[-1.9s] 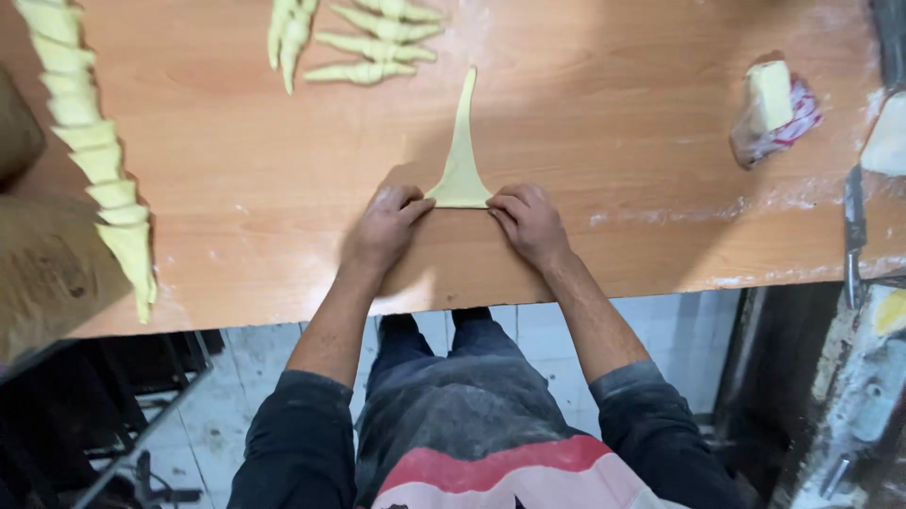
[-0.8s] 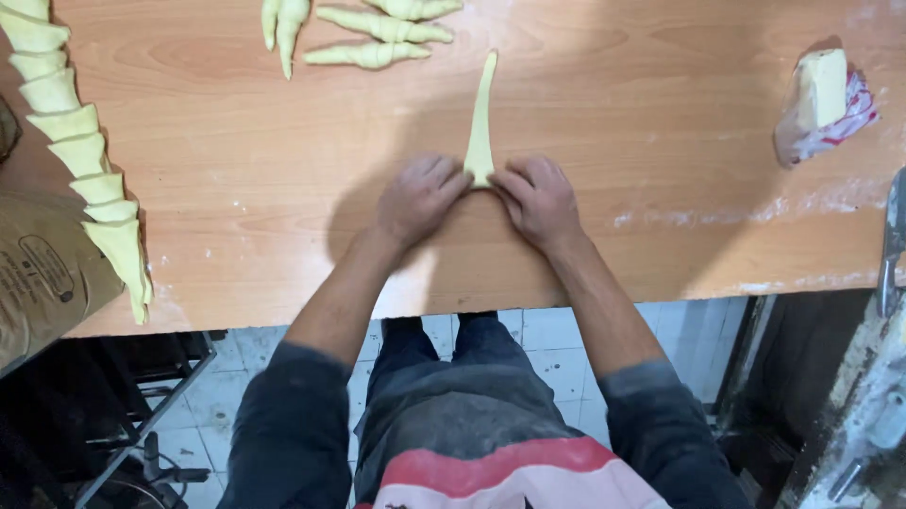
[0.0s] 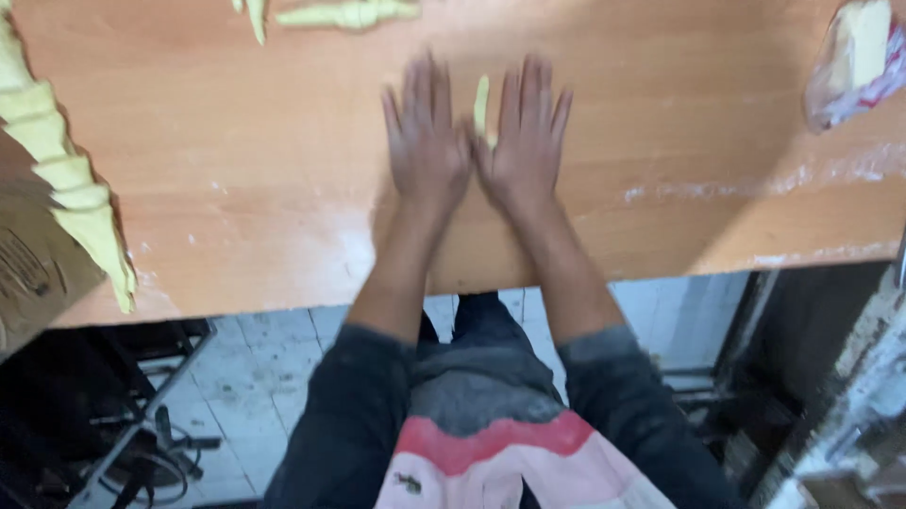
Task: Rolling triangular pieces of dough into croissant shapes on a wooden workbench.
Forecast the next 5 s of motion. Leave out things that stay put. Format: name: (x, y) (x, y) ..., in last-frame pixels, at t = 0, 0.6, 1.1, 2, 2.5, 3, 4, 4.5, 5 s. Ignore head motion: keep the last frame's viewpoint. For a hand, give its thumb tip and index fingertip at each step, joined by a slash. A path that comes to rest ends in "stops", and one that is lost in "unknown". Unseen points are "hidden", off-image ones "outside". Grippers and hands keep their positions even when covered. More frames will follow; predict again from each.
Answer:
pale yellow croissant dough piece: (481, 130) (475, 177) (478, 140) (475, 176) (472, 213) (473, 185) (491, 32) outside outside
left hand: (470, 113)/(435, 56) (445, 207)/(461, 183) (475, 126)/(457, 74) (469, 198)/(472, 155) (459, 213)/(462, 197) (530, 174)/(519, 117) (301, 193)/(289, 168) (162, 258)/(168, 238) (69, 225)/outside
right hand: (468, 124)/(516, 69) (492, 202)/(491, 186) (471, 136)/(512, 79) (464, 209)/(495, 152) (491, 217)/(492, 201) (529, 271)/(539, 243) (489, 76)/(485, 76) (415, 67)/(447, 19) (338, 236)/(346, 200)

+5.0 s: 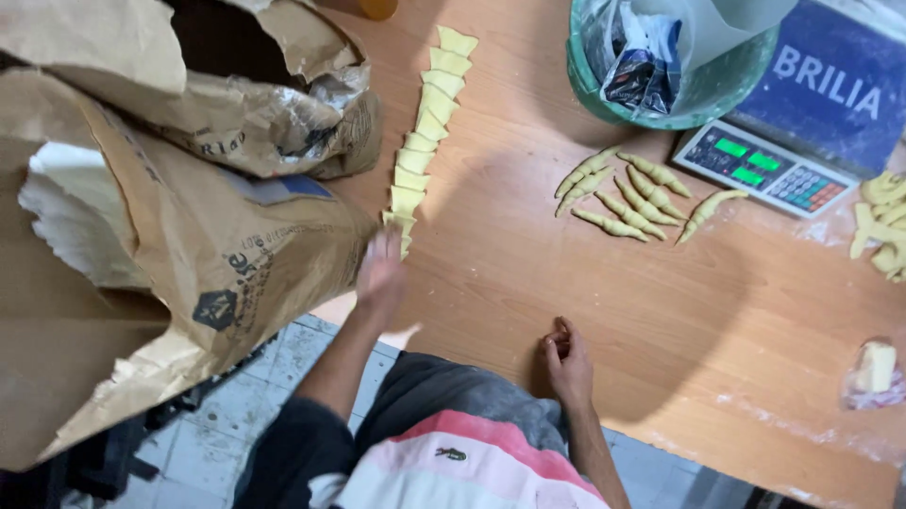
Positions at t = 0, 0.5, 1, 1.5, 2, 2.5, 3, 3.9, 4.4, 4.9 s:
pale yellow croissant dough piece: (395, 240) (389, 247) (537, 379) (622, 421) outside (655, 325) (605, 298) (608, 303) (591, 329) (597, 327)
left hand: (397, 259)/(386, 217) (390, 268)/(389, 261) (540, 391)/(542, 365) (649, 380)/(622, 368) outside (617, 344)/(631, 341) (578, 348)/(587, 311) (593, 330)/(598, 290) (565, 365)/(577, 341) (584, 338)/(589, 326)
right hand: (549, 340)/(559, 320) (525, 341)/(532, 315) (534, 400)/(540, 384) (666, 486)/(656, 484) (689, 506)/(703, 475) (651, 363)/(658, 356) (578, 342)/(606, 311) (590, 324)/(623, 296) (574, 371)/(592, 349) (592, 340)/(606, 332)

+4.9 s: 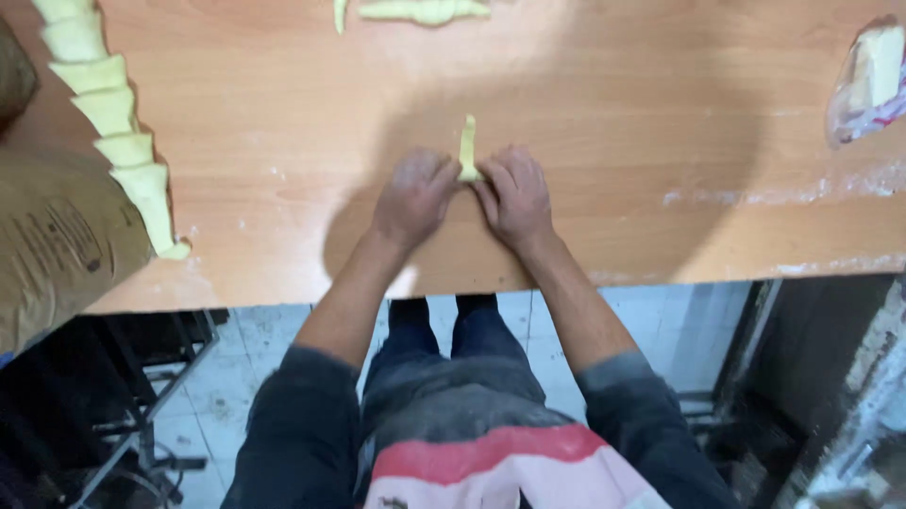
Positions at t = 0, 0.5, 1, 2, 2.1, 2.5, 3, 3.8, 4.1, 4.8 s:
pale yellow croissant dough piece: (469, 164) (468, 162) (472, 199) (529, 153) (562, 185) outside outside stops
pale yellow croissant dough piece: (149, 201) (149, 201) (149, 201) (149, 201) (149, 201) (149, 201) (124, 163) (318, 251) (338, 197) (570, 206)
left hand: (458, 187)/(457, 167) (476, 180)/(457, 123) (454, 214)/(455, 187) (551, 157)/(537, 139) (574, 195)/(551, 161) (334, 296)/(311, 268) (137, 194)/(106, 145) (291, 226)/(307, 211) (218, 108)/(193, 84) (605, 245)/(619, 198)
right hand: (474, 184)/(483, 165) (457, 182)/(487, 124) (470, 217)/(478, 188) (561, 278)/(550, 265) (587, 217)/(563, 201) outside (389, 245)/(392, 204) (284, 289)/(309, 285) (471, 300)/(466, 296) (606, 216)/(608, 179)

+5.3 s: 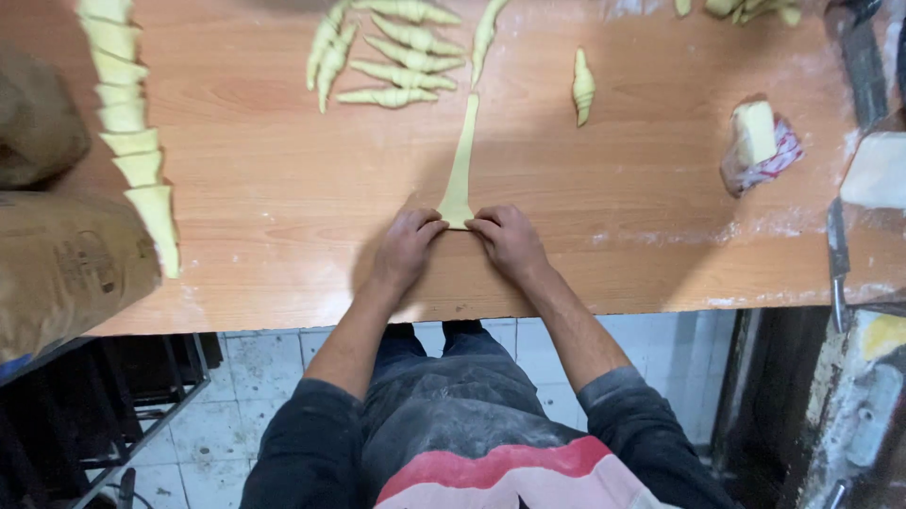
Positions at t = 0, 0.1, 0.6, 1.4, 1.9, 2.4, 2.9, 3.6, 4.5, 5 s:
pale yellow croissant dough piece: (457, 191) (457, 193) (459, 172) (456, 194) (457, 190) (455, 224) (456, 224) (457, 187) (546, 73) (556, 73)
pale yellow croissant dough piece: (156, 221) (156, 221) (156, 221) (156, 221) (156, 221) (156, 221) (156, 221) (156, 221) (156, 221) (132, 172)
left hand: (433, 239)/(446, 224) (437, 251)/(442, 226) (440, 209)/(448, 189) (441, 213)/(448, 200) (452, 207)/(441, 149) (440, 251)/(445, 218) (450, 227)/(451, 209) (511, 170)/(484, 118) (260, 248)/(235, 226) (133, 201)/(132, 189)
right hand: (478, 237)/(472, 227) (472, 242)/(467, 226) (456, 205)/(464, 194) (459, 218)/(466, 204) (442, 208)/(474, 159) (452, 250)/(469, 216) (458, 226)/(467, 210) (524, 226)/(542, 225) (505, 122)/(520, 106) (382, 241)/(393, 208)

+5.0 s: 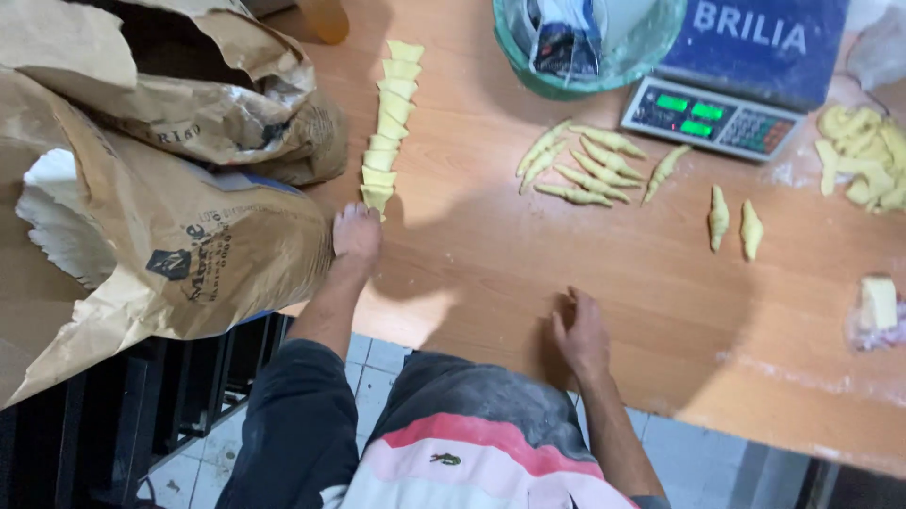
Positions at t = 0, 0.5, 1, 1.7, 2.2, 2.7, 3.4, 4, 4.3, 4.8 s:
pale yellow croissant dough piece: (372, 205) (467, 296) (529, 317) (739, 431) (708, 298) (617, 280) (612, 300) (612, 300) (605, 310) (608, 311)
left hand: (372, 227)/(371, 218) (475, 285)/(477, 289) (552, 276)/(535, 270) (787, 484)/(781, 437) (693, 316)/(704, 304) (591, 341)/(603, 310) (587, 332)/(601, 313) (603, 314)/(607, 308) (594, 350)/(595, 317) (603, 319)/(603, 308)
right hand: (558, 312)/(576, 289) (469, 315)/(472, 301) (552, 379)/(541, 381) (708, 448)/(729, 394) (726, 322)/(726, 309) (614, 337)/(622, 314) (623, 329)/(626, 312) (618, 321)/(627, 311) (600, 346)/(616, 317) (615, 323)/(626, 307)

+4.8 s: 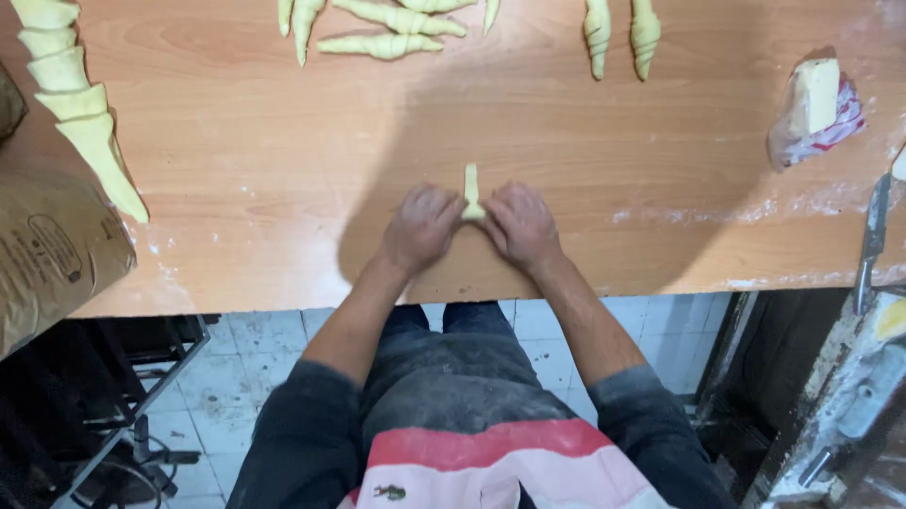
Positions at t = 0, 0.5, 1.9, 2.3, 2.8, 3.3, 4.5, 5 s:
pale yellow croissant dough piece: (471, 205) (474, 182) (510, 192) outside (570, 17) stops
pale yellow croissant dough piece: (100, 156) (100, 156) (100, 156) (100, 156) (59, 119) (235, 250) (503, 273) (456, 175)
left hand: (464, 218)/(464, 202) (476, 197)/(459, 133) (493, 205)/(488, 175) (174, 191)/(161, 169) (78, 159)/(74, 142) (215, 231)/(239, 231) (495, 305)/(494, 277) (431, 231)/(442, 215)
right hand: (481, 218)/(487, 197) (469, 198)/(496, 139) (524, 201)/(509, 186) (557, 17)/outside (377, 227)/(391, 185) (226, 269)/(246, 268) (521, 277)/(513, 249) (481, 227)/(475, 215)

